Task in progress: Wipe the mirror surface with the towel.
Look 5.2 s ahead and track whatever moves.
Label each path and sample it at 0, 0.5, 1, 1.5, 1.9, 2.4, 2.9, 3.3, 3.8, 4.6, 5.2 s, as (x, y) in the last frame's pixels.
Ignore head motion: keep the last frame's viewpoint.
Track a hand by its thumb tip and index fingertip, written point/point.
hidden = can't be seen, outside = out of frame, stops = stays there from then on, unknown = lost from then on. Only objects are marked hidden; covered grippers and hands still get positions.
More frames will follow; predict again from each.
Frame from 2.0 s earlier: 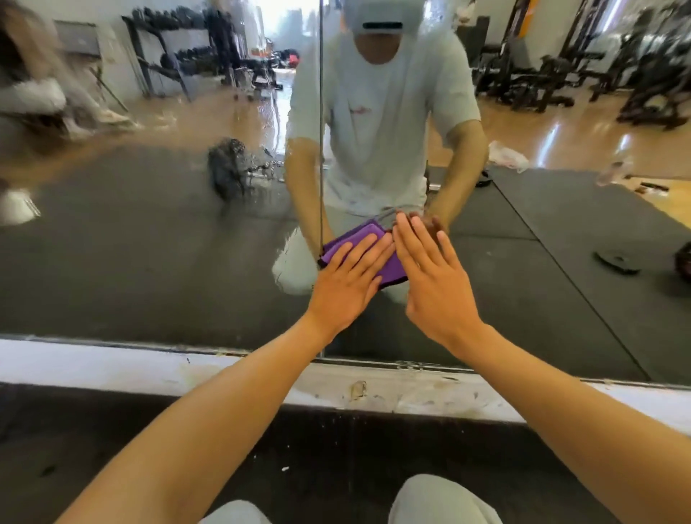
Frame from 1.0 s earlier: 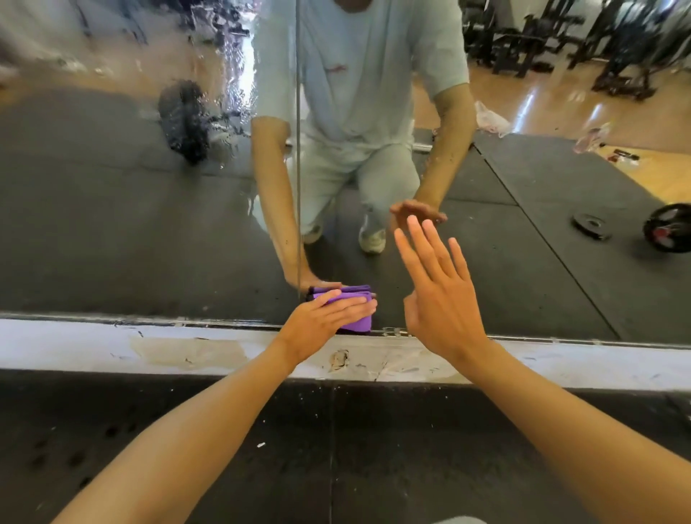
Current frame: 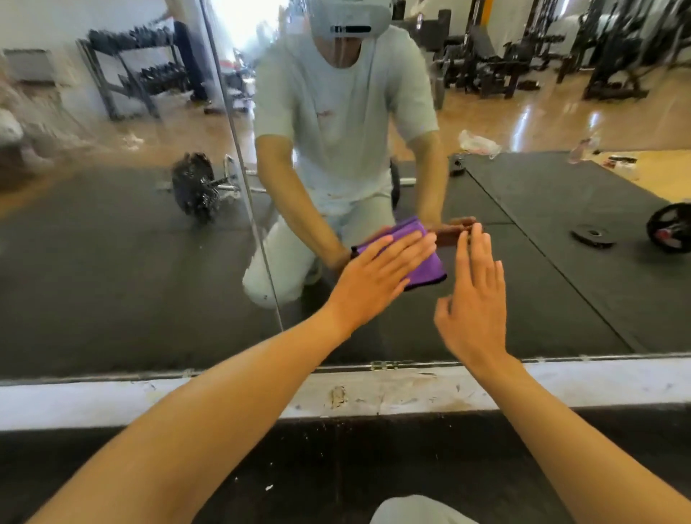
purple towel with black trim: (404, 257) (392, 351) (390, 298) (417, 154) (404, 163) (457, 93) outside outside outside hidden hidden
left hand: (406, 276)/(431, 239) (380, 359)/(416, 347) (386, 309)/(415, 288) (418, 165)/(417, 103) (374, 188)/(375, 107) (370, 189)/(374, 109) (363, 172)/(372, 103) (340, 144)/(335, 74) (340, 139)/(340, 72) unknown
right hand: (453, 298)/(470, 235) (452, 306)/(458, 249) (444, 306)/(456, 248) (401, 196)/(427, 143) (384, 192)/(436, 137) (421, 94)/(493, 58) outside (381, 40)/outside outside unknown

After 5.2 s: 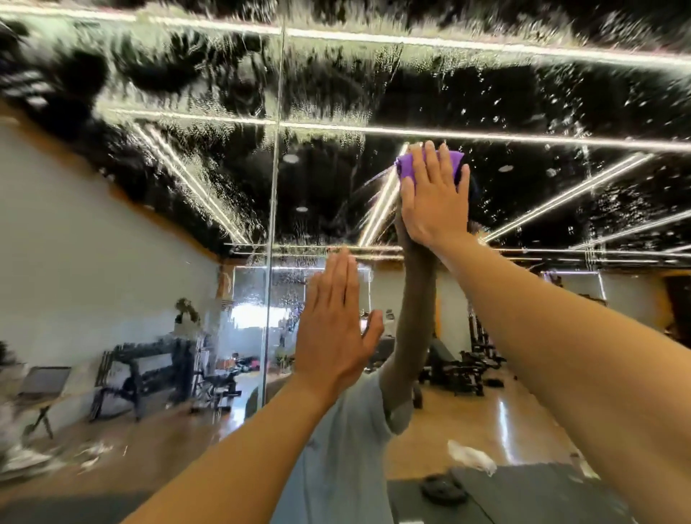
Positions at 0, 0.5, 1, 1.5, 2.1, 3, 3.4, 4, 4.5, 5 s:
purple towel with black trim: (432, 182) (428, 166) (381, 103) (462, 63) (457, 30) (460, 26) (521, 14) outside (553, 15) outside
left hand: (375, 305)/(347, 257) (373, 307)/(347, 256) (373, 217)/(354, 176) (379, 58)/(368, 29) (372, 57)/(366, 29) (371, 67)/(366, 36) (410, 15)/outside (416, 12)/outside stops
right hand: (409, 179)/(421, 147) (407, 166)/(419, 135) (364, 115)/(362, 83) (436, 62)/(458, 42) (435, 33)/(452, 16) (442, 34)/(443, 6) (501, 13)/outside outside (536, 7)/outside outside

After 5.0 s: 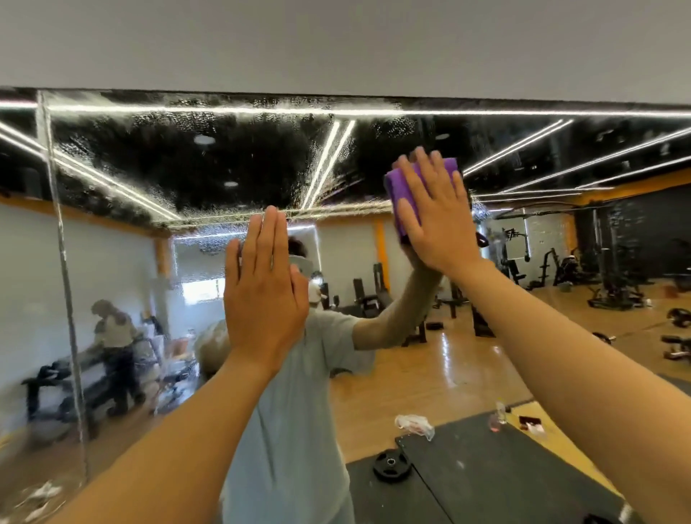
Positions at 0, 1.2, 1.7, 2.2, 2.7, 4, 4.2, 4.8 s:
purple towel with black trim: (425, 194) (386, 309) (535, 305) (360, 382) (527, 388) (371, 498) (370, 509) outside
left hand: (286, 266)/(272, 215) (286, 265)/(269, 214) (285, 263)/(269, 214) (286, 265)/(269, 215) (298, 372)/(283, 322) (294, 398)/(279, 347) (279, 478)/(276, 427) (276, 479)/(275, 428)
right hand: (402, 201)/(409, 159) (359, 326)/(367, 282) (523, 302)/(539, 277) (332, 406)/(332, 360) (517, 378)/(540, 357) (337, 515)/(349, 463) outside/(346, 486) outside

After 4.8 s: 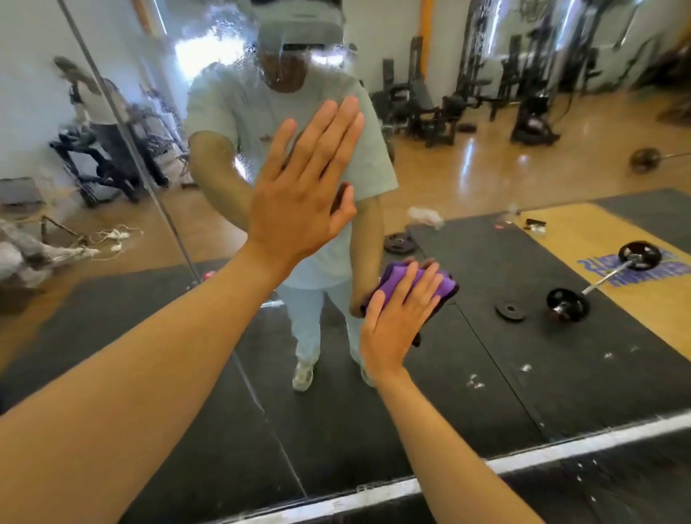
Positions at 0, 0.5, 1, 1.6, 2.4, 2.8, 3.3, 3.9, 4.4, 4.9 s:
purple towel with black trim: (410, 290) (404, 208) (379, 271) (440, 335) (397, 349) (400, 400) (433, 409) (394, 433) (395, 423) (414, 428)
left hand: (342, 176)/(345, 112) (343, 177)/(346, 112) (345, 178)/(351, 113) (342, 178)/(348, 112) (337, 298)/(379, 269) (337, 385)/(371, 369) (349, 409)/(377, 389) (331, 437)/(359, 421) (332, 451)/(359, 437) (345, 451)/(371, 436)
right hand: (388, 288)/(422, 264) (369, 210)/(396, 170) (348, 272)/(384, 246) (427, 323)/(456, 324) (386, 340)/(419, 335) (405, 392)/(421, 397) (445, 400)/(444, 394) (401, 423)/(408, 423) (399, 420)/(421, 417) (413, 425)/(433, 422)

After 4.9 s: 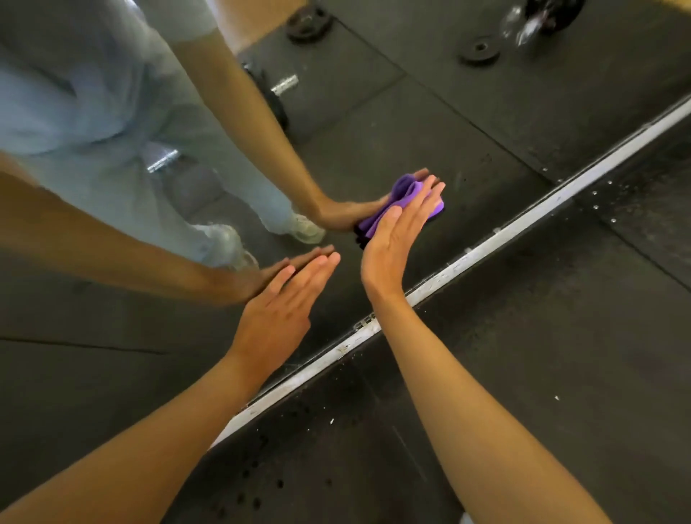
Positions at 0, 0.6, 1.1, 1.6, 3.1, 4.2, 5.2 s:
purple towel with black trim: (404, 211) (419, 259) (394, 280) (393, 276) (516, 5) (514, 143) (404, 161)
left hand: (299, 297)/(332, 255) (347, 294)/(364, 270) (317, 315)/(334, 293) (309, 313)/(321, 291) (369, 142)/(373, 57) (369, 148)/(374, 69) (378, 149)/(376, 65)
right hand: (400, 204)/(434, 184) (418, 254)/(438, 244) (387, 278)/(408, 262) (380, 278)/(400, 256) (492, 20)/outside (506, 142)/(539, 120) (366, 184)/(382, 132)

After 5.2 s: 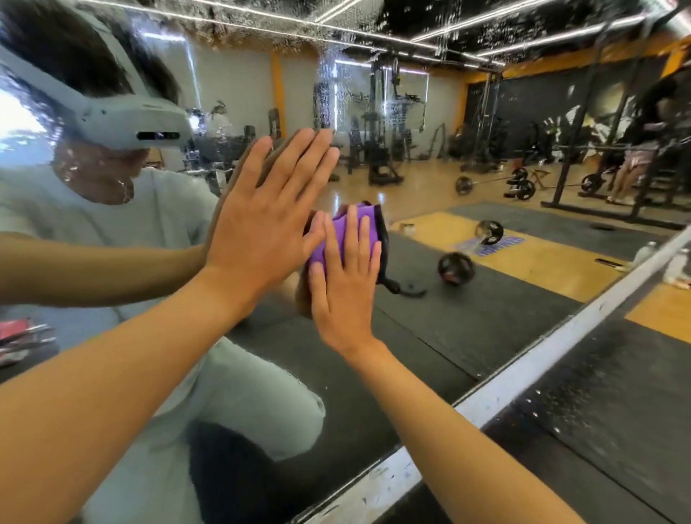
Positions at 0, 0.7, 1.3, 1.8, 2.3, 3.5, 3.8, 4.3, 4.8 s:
purple towel with black trim: (348, 242) (451, 255) (365, 236) (441, 76) (378, 70) outside outside outside outside
left hand: (328, 206)/(331, 137) (321, 204)/(330, 137) (323, 207)/(329, 138) (320, 208)/(332, 139) outside outside outside outside outside
right hand: (314, 261)/(332, 215) (443, 248)/(462, 235) (343, 260)/(349, 216) (428, 69)/(442, 36) (352, 115)/(330, 55) outside outside outside outside

